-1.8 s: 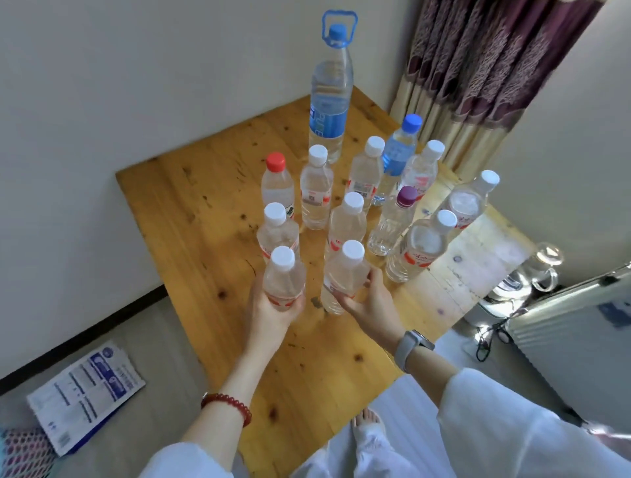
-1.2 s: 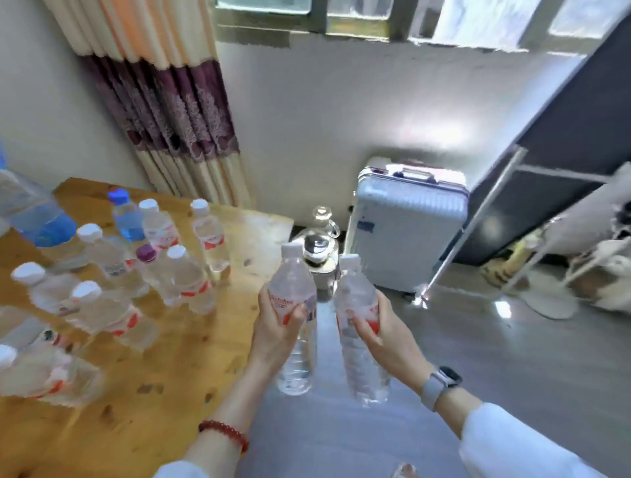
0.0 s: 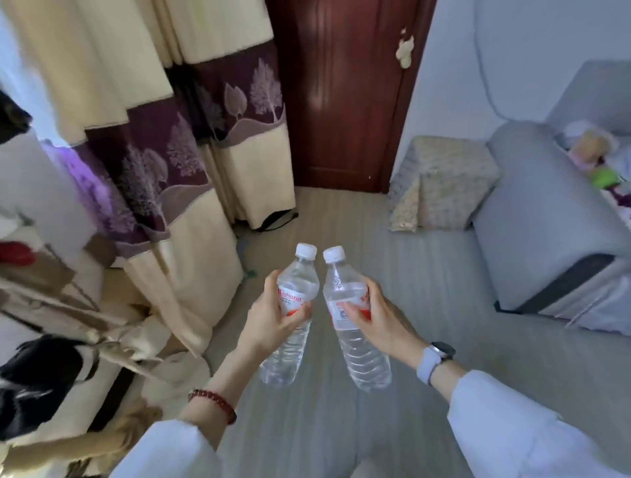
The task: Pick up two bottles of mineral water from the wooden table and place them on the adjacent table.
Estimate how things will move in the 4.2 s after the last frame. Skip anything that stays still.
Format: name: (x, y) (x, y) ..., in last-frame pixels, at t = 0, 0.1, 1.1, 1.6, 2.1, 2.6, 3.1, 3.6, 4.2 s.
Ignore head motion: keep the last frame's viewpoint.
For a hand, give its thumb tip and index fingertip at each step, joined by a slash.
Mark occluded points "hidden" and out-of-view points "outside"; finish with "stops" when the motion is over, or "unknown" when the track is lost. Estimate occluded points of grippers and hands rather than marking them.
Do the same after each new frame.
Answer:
white-capped water bottle with red label: (291, 313) (326, 259) (421, 105) (426, 122) (430, 124) stops
white-capped water bottle with red label: (354, 317) (380, 270) (451, 108) (448, 125) (445, 123) (440, 123) stops
left hand: (309, 308)/(283, 277) (345, 249)/(328, 225) (430, 97)/(420, 89) (435, 119)/(423, 113) (437, 120)/(427, 112) (432, 121)/(425, 111) (427, 111)/(418, 107) (351, 115)/(340, 113) (368, 464)/outside
right hand: (338, 307)/(350, 281) (370, 253)/(383, 239) (446, 96)/(459, 94) (443, 120)/(454, 117) (440, 116)/(448, 113) (436, 115)/(446, 112) (439, 113)/(442, 116) (360, 113)/(357, 118) (310, 380)/(302, 395)

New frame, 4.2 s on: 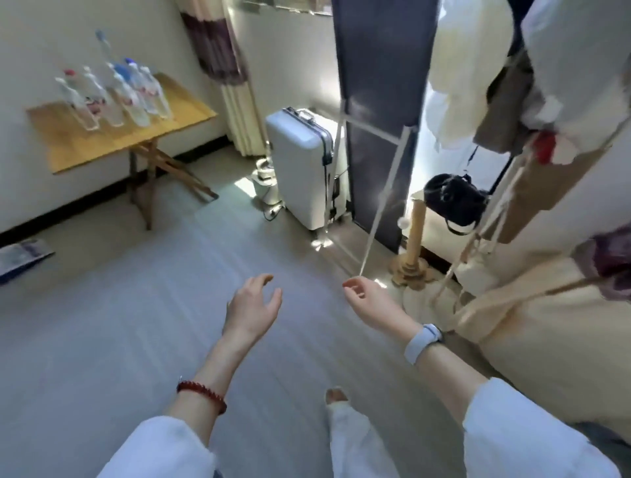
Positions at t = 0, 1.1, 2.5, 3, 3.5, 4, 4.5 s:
white-capped water bottle with red label: (104, 99) (104, 99) (121, 93) (182, 110) (235, 211) (415, 474) hidden
white-capped water bottle with red label: (132, 102) (132, 102) (136, 97) (172, 116) (196, 247) outside hidden
left hand: (274, 285)/(267, 273) (79, 105)/(76, 106) (125, 94)/(121, 87) (176, 111)/(189, 101) (221, 213)/(254, 204) outside unknown
right hand: (341, 283)/(338, 281) (124, 94)/(127, 94) (128, 93)/(146, 99) (166, 106)/(187, 116) (201, 236)/(205, 262) outside unknown

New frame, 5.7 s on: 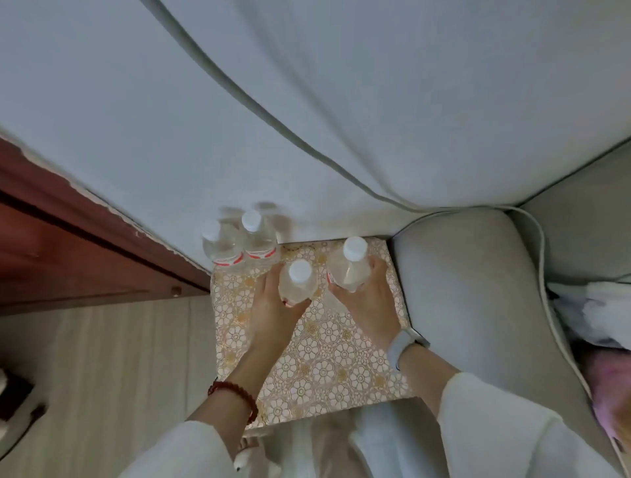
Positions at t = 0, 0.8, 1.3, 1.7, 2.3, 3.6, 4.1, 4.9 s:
white-capped water bottle with red label: (298, 283) (306, 245) (298, 234) stops
white-capped water bottle with red label: (348, 270) (341, 250) (326, 230) (331, 230) stops
left hand: (310, 300)/(282, 261) (308, 245)/(301, 218) (289, 236)/(289, 206) (260, 289)/(235, 260) unknown
right hand: (327, 282)/(360, 254) (331, 253)/(343, 223) (313, 236)/(338, 212) (308, 289)/(309, 279) unknown

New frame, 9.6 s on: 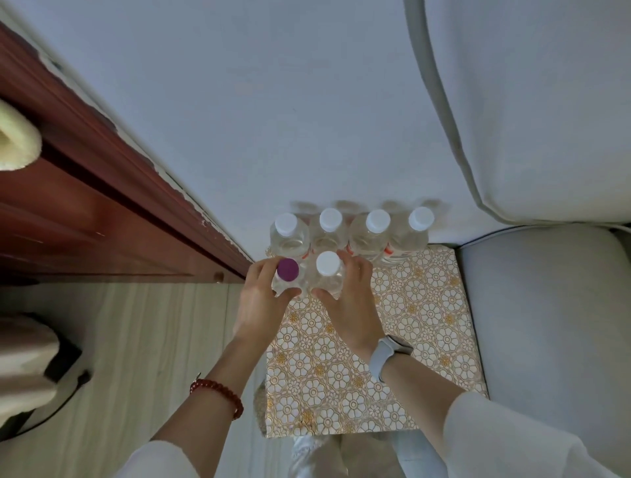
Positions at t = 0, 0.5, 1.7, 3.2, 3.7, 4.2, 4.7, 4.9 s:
left hand: (298, 290)/(284, 259) (282, 320)/(249, 280) unknown
right hand: (313, 286)/(336, 248) (326, 323)/(339, 293) unknown

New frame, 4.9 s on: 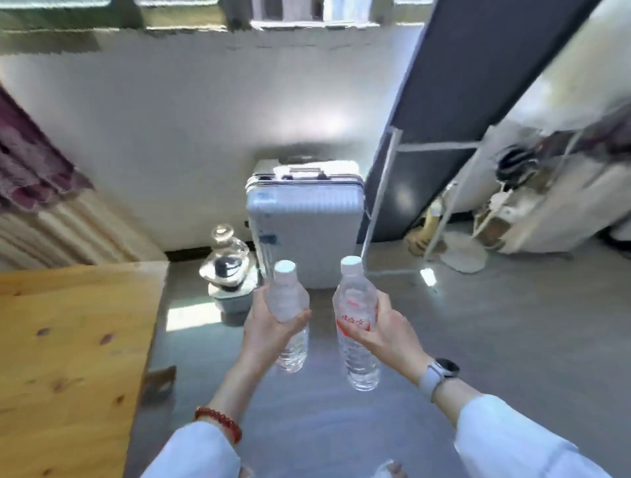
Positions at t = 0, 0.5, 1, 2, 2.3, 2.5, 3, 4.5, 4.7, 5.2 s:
white-capped water bottle with red label: (288, 314) outside outside outside outside outside outside outside outside hidden
white-capped water bottle with red label: (357, 322) outside outside outside outside outside outside outside outside hidden
left hand: (315, 313)/(286, 293) outside outside outside outside outside outside outside outside outside
right hand: (343, 320)/(367, 297) outside outside outside outside outside outside outside outside outside

